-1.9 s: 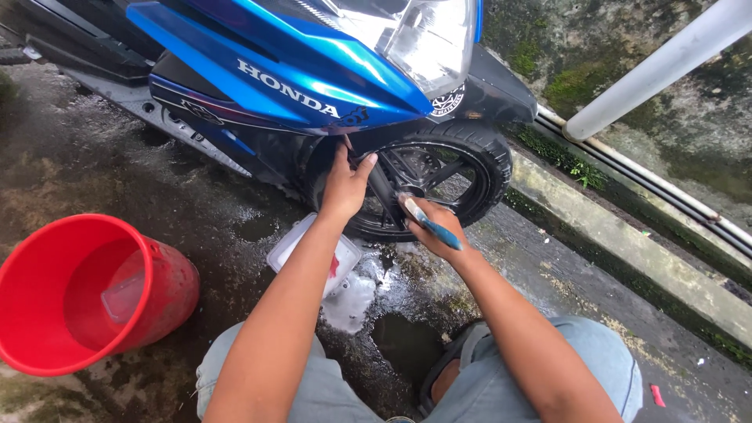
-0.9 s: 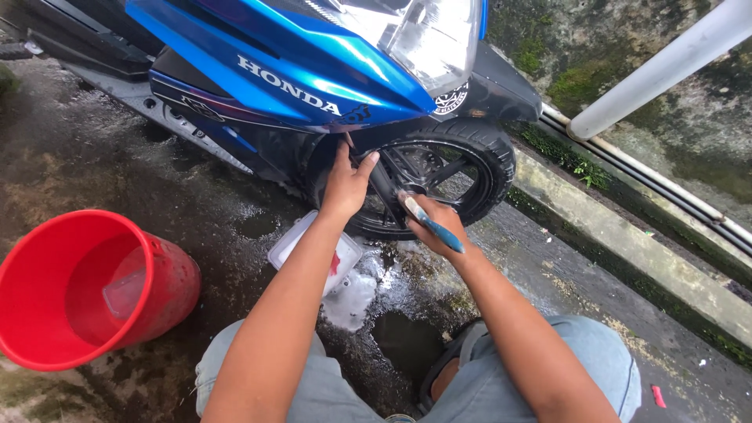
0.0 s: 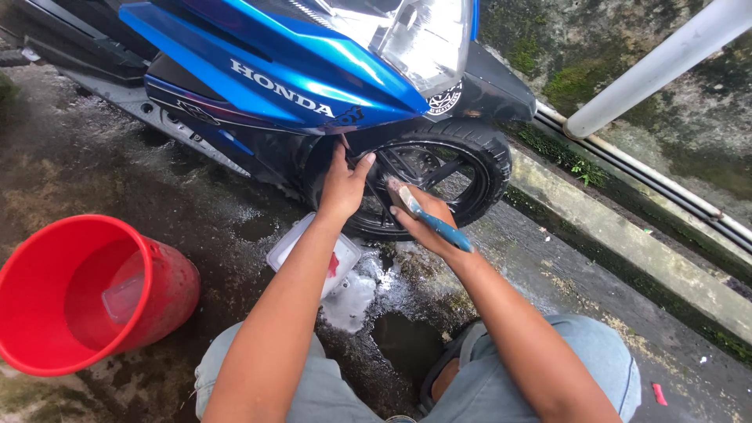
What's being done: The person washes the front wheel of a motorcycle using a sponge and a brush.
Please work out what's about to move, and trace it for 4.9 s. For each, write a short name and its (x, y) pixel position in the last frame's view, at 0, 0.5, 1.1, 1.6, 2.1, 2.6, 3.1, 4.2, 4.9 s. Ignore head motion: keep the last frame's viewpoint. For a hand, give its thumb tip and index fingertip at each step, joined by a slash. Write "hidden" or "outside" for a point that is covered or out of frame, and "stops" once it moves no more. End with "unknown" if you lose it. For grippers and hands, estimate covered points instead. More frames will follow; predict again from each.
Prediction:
blue-handled paintbrush: (429, 219) (428, 215) (423, 222) (417, 230) (425, 221) (428, 213) (427, 221) (426, 220) (421, 212)
right hand: (394, 209)/(394, 187) (392, 216)/(398, 194) (405, 223)/(405, 206) (402, 234)/(407, 217) (395, 226)/(404, 204) (386, 218)/(404, 196) (379, 208)/(391, 191) (382, 214)/(391, 190) (389, 222)/(402, 209)

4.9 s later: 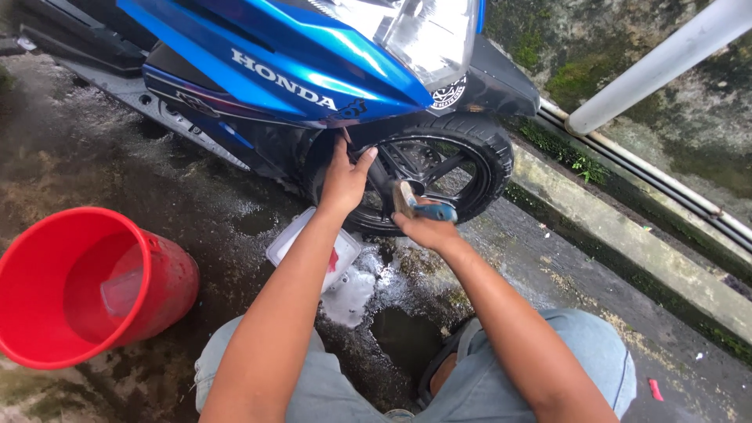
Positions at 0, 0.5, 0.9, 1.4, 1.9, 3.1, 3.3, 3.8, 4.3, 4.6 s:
blue-handled paintbrush: (422, 208) (430, 202) (429, 199) (429, 215) (428, 222) (429, 216) (431, 215) (432, 216) (431, 218) (426, 222)
right hand: (389, 218)/(403, 205) (397, 217)/(414, 214) (399, 219)/(426, 218) (409, 220)/(420, 215) (407, 217)/(412, 203) (408, 219)/(418, 212) (399, 207)/(409, 203) (403, 211)/(410, 203) (406, 217)/(414, 209) (413, 224)/(418, 211)

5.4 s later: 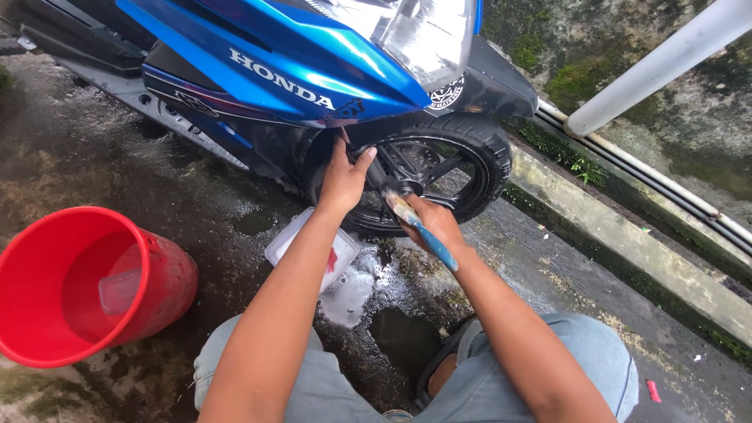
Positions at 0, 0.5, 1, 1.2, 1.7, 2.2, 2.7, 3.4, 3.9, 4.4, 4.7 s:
blue-handled paintbrush: (421, 229) (431, 220) (432, 220) (434, 219) (437, 217) (440, 215) (441, 214) (442, 209) (438, 211) (432, 209) (424, 209)
right hand: (403, 220)/(401, 200) (409, 221)/(407, 201) (405, 220)/(404, 199) (407, 219)/(405, 197) (406, 222)/(407, 206) (404, 221)/(412, 220) (404, 220)/(412, 221) (399, 211)/(409, 214) (403, 216)/(407, 228) (394, 212)/(401, 217) (380, 206)/(387, 215)

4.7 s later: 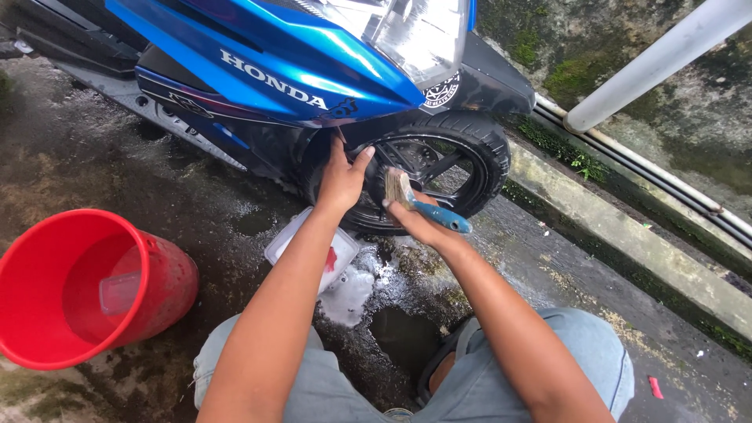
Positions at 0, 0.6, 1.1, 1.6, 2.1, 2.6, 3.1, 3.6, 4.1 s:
blue-handled paintbrush: (423, 207) (425, 208) (437, 202) (426, 182) (437, 191) (440, 188) (413, 195) (445, 189) (404, 192)
right hand: (379, 204)/(386, 213) (378, 208)/(390, 202) (398, 201)/(408, 199) (397, 165)/(406, 145) (425, 163)/(449, 158) (411, 156)/(423, 148) (389, 178)/(401, 158) (436, 156)/(451, 144) (382, 182)/(391, 153)

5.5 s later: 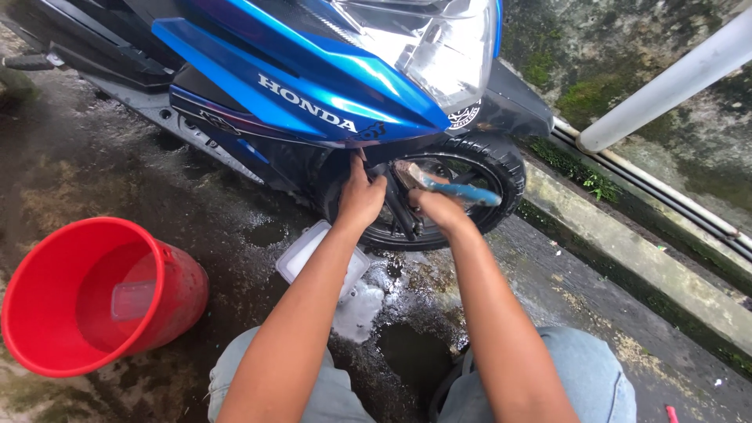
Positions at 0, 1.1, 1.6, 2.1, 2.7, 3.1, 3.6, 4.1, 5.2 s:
blue-handled paintbrush: (445, 188) (424, 201) (431, 206) (431, 196) (471, 209) (436, 203) (432, 193) (435, 197) (434, 211)
right hand: (404, 196)/(412, 180) (397, 184)/(409, 165) (405, 188)/(413, 166) (392, 190)/(400, 178) (454, 179)/(462, 165) (401, 195)/(404, 181) (396, 185)/(407, 181) (401, 193)/(410, 182) (400, 202)/(407, 185)

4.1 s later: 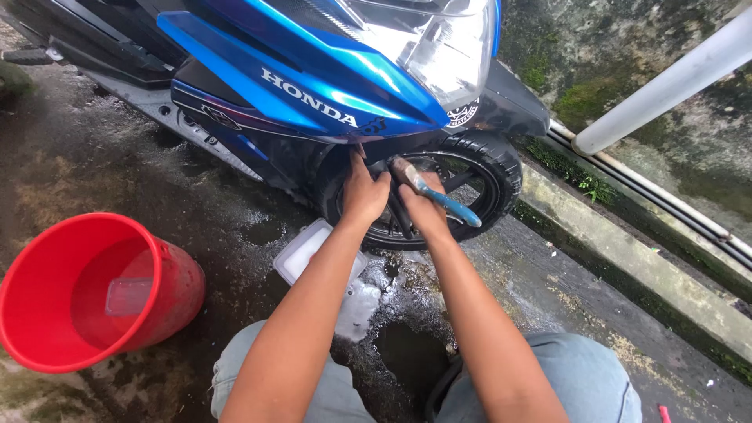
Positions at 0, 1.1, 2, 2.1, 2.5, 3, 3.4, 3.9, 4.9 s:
blue-handled paintbrush: (432, 194) (431, 207) (440, 228) (442, 229) (437, 228) (433, 221) (431, 224) (423, 232) (430, 230)
right hand: (399, 189)/(408, 178) (398, 199)/(405, 181) (417, 233)/(421, 223) (426, 244)/(434, 233) (416, 231)/(416, 217) (400, 217)/(407, 203) (400, 218)/(408, 213) (407, 238)/(417, 232) (412, 229)/(414, 224)

